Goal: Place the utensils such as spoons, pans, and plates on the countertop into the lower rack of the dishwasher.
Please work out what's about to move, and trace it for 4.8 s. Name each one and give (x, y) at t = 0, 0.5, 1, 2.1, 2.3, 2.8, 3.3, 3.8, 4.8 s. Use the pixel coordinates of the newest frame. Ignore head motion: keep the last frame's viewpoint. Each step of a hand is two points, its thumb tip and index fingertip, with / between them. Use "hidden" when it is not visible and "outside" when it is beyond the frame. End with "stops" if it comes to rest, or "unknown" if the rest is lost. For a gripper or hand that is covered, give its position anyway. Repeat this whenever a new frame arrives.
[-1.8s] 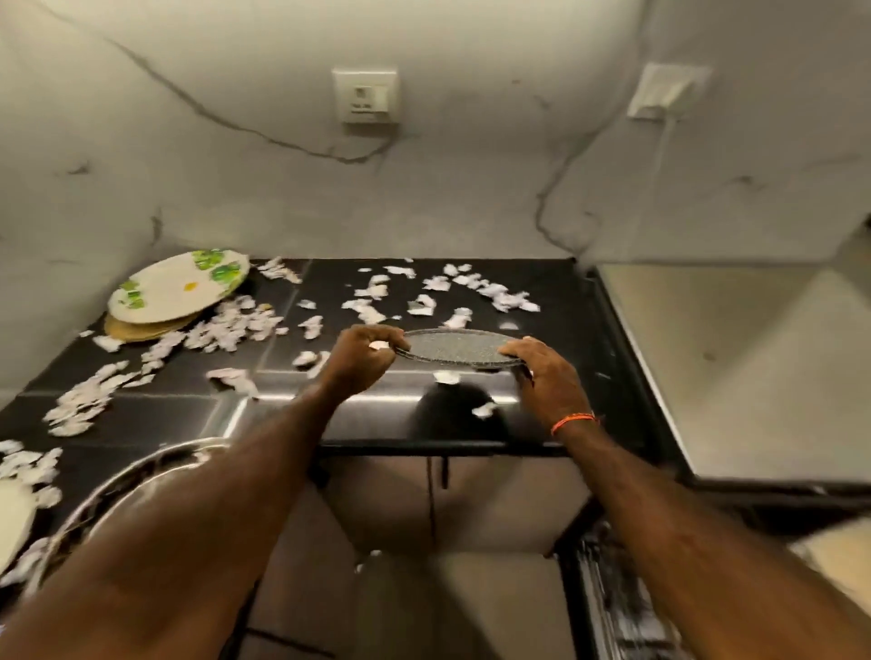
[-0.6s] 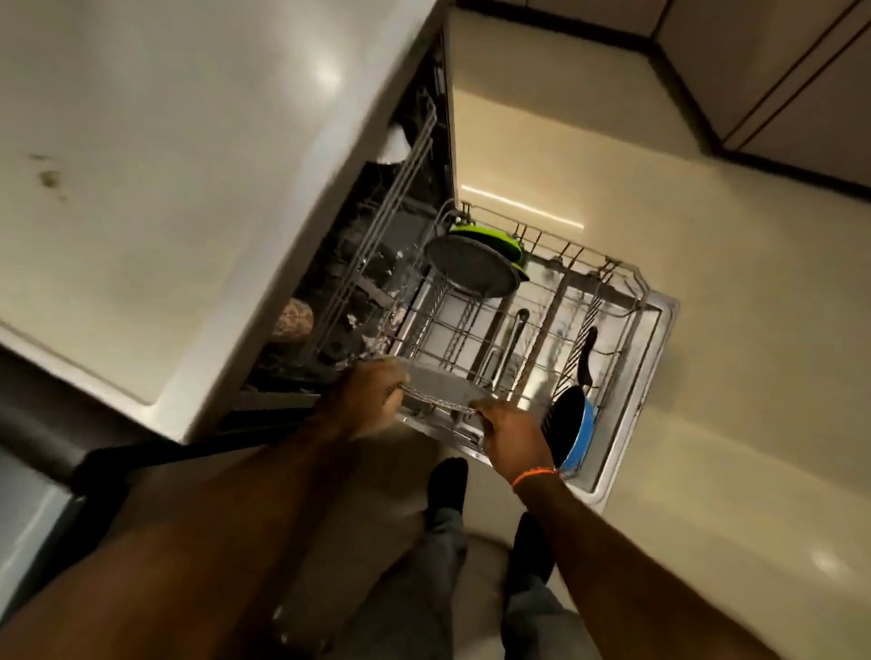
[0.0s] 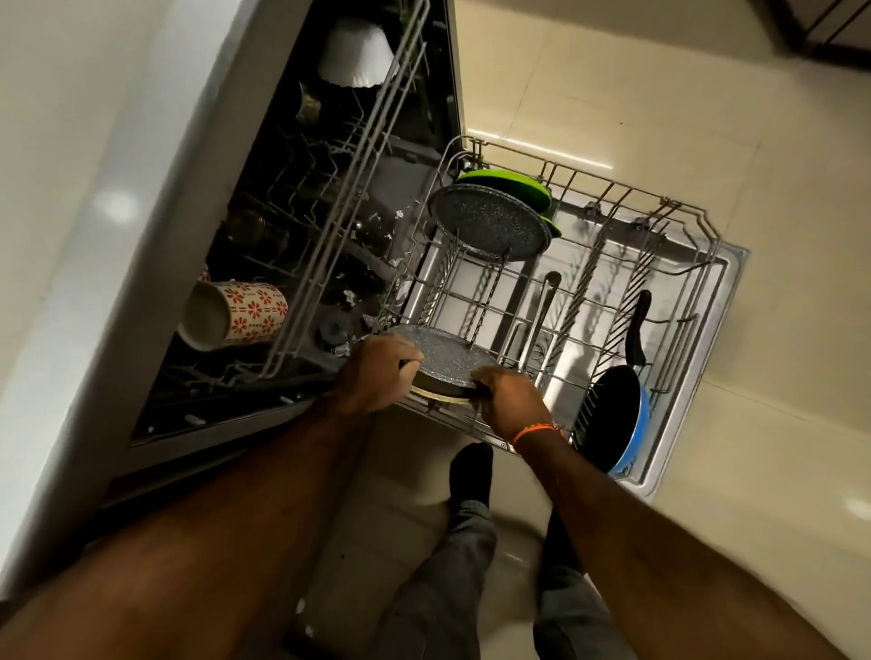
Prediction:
small grey speckled plate: (442, 359) (449, 382) stops
left hand: (414, 366)/(420, 357) (435, 403)/(410, 344) outside unknown
right hand: (485, 399)/(472, 380) (503, 424)/(489, 378) outside unknown

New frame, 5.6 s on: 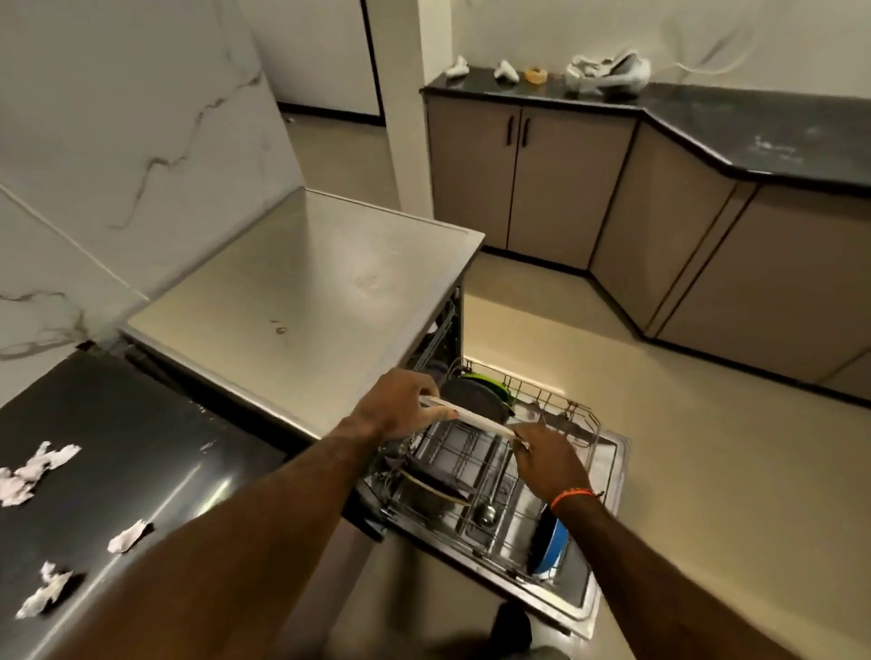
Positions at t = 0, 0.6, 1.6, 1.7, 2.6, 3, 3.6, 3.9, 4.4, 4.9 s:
small white plate: (471, 418) (454, 452) (449, 465) stops
left hand: (455, 415)/(438, 405) (440, 460)/(432, 446) (443, 460)/(435, 445) (451, 455)/(436, 432) outside unknown
right hand: (516, 441)/(507, 428) (491, 481)/(483, 471) (482, 483)/(477, 478) (484, 477)/(478, 469) outside outside outside outside outside unknown

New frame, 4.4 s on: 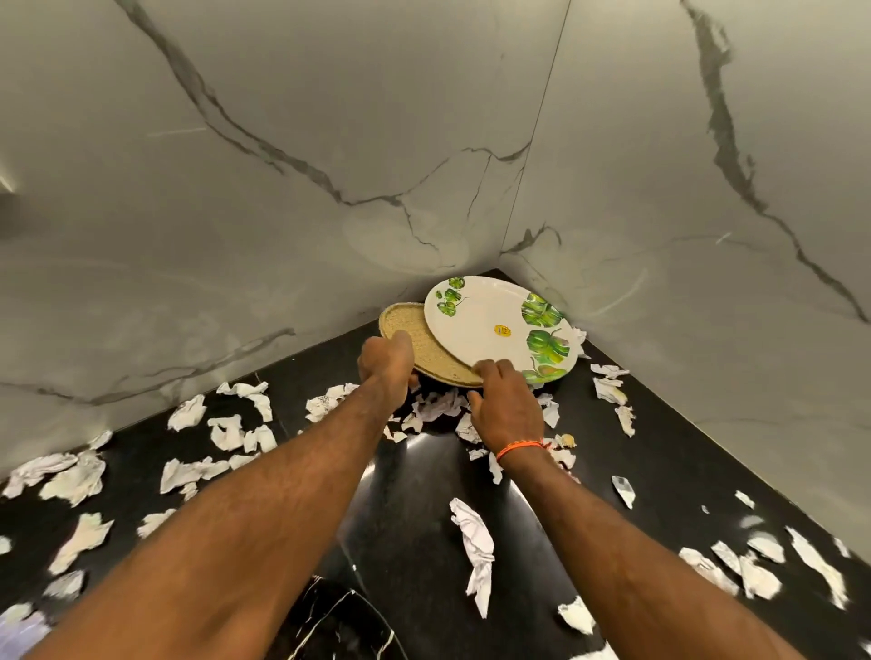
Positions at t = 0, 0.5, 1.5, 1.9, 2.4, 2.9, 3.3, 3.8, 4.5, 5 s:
small tan plate: (427, 348) (357, 406) hidden hidden hidden outside outside outside stops
left hand: (396, 341)/(404, 349) (289, 425)/(298, 423) unknown
right hand: (472, 396)/(476, 372) (429, 457)/(453, 411) unknown

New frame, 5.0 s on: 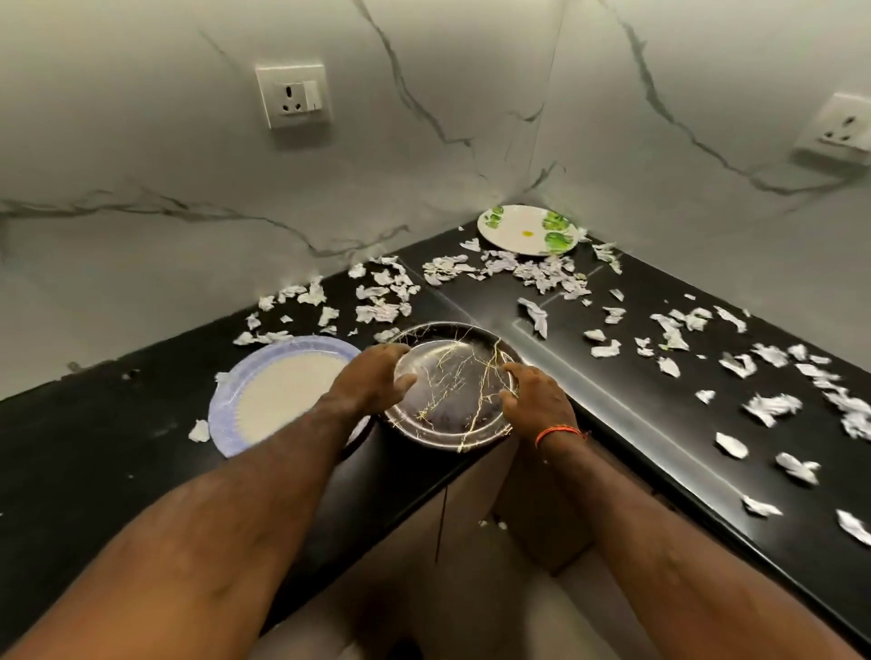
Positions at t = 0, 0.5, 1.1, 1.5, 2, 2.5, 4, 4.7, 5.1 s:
black marble-pattern plate: (452, 385) (455, 384) (621, 412) outside outside outside outside stops
left hand: (416, 379)/(408, 352) (411, 381)/(400, 353) (561, 354)/(558, 348) outside outside outside outside outside (620, 475)/(625, 456)
right hand: (504, 394)/(503, 367) (504, 415)/(516, 403) (699, 465)/(717, 462) outside unknown

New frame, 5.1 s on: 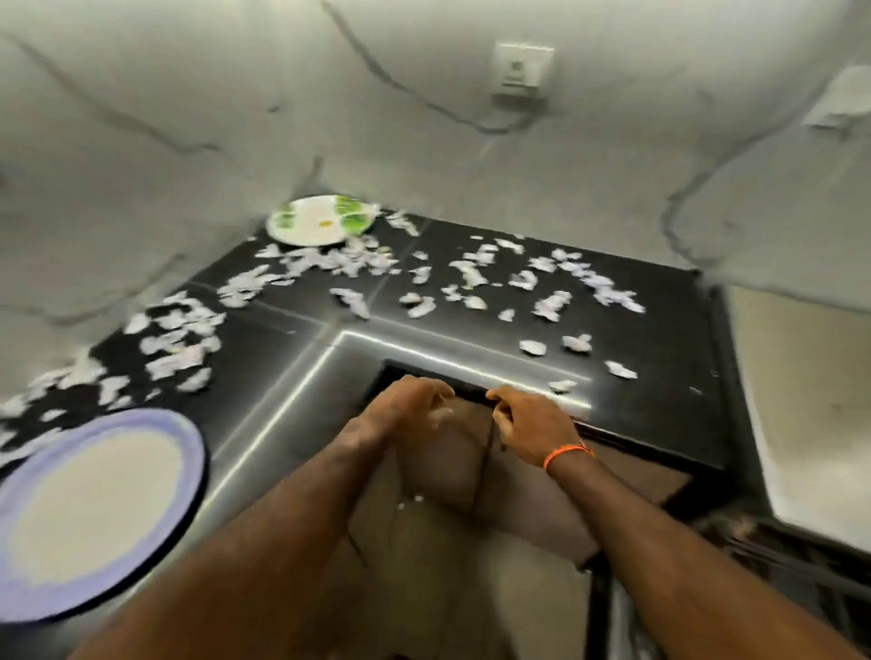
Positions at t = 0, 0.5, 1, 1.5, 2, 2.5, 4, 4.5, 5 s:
blue-rimmed white plate: (93, 510) (93, 510) (86, 487) (239, 377) (540, 388) outside outside outside outside
left hand: (449, 414)/(452, 396) (137, 451)/(128, 443) (22, 543)/outside (160, 390)/(151, 381) (469, 349)/(463, 340) outside outside outside outside
right hand: (499, 416)/(487, 397) (207, 444)/(207, 416) (191, 462)/(195, 410) (314, 361)/(324, 344) (618, 418)/(629, 398) outside outside outside outside

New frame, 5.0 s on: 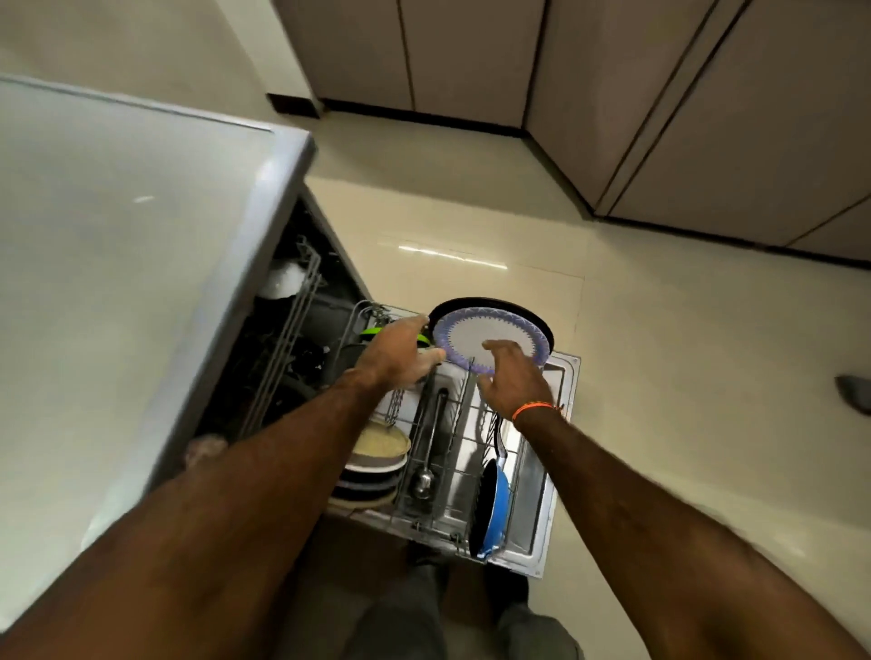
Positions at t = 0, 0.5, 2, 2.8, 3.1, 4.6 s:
left hand: (447, 351)/(430, 326) outside/(93, 649) unknown
right hand: (483, 378)/(486, 347) (256, 595)/(236, 560) unknown

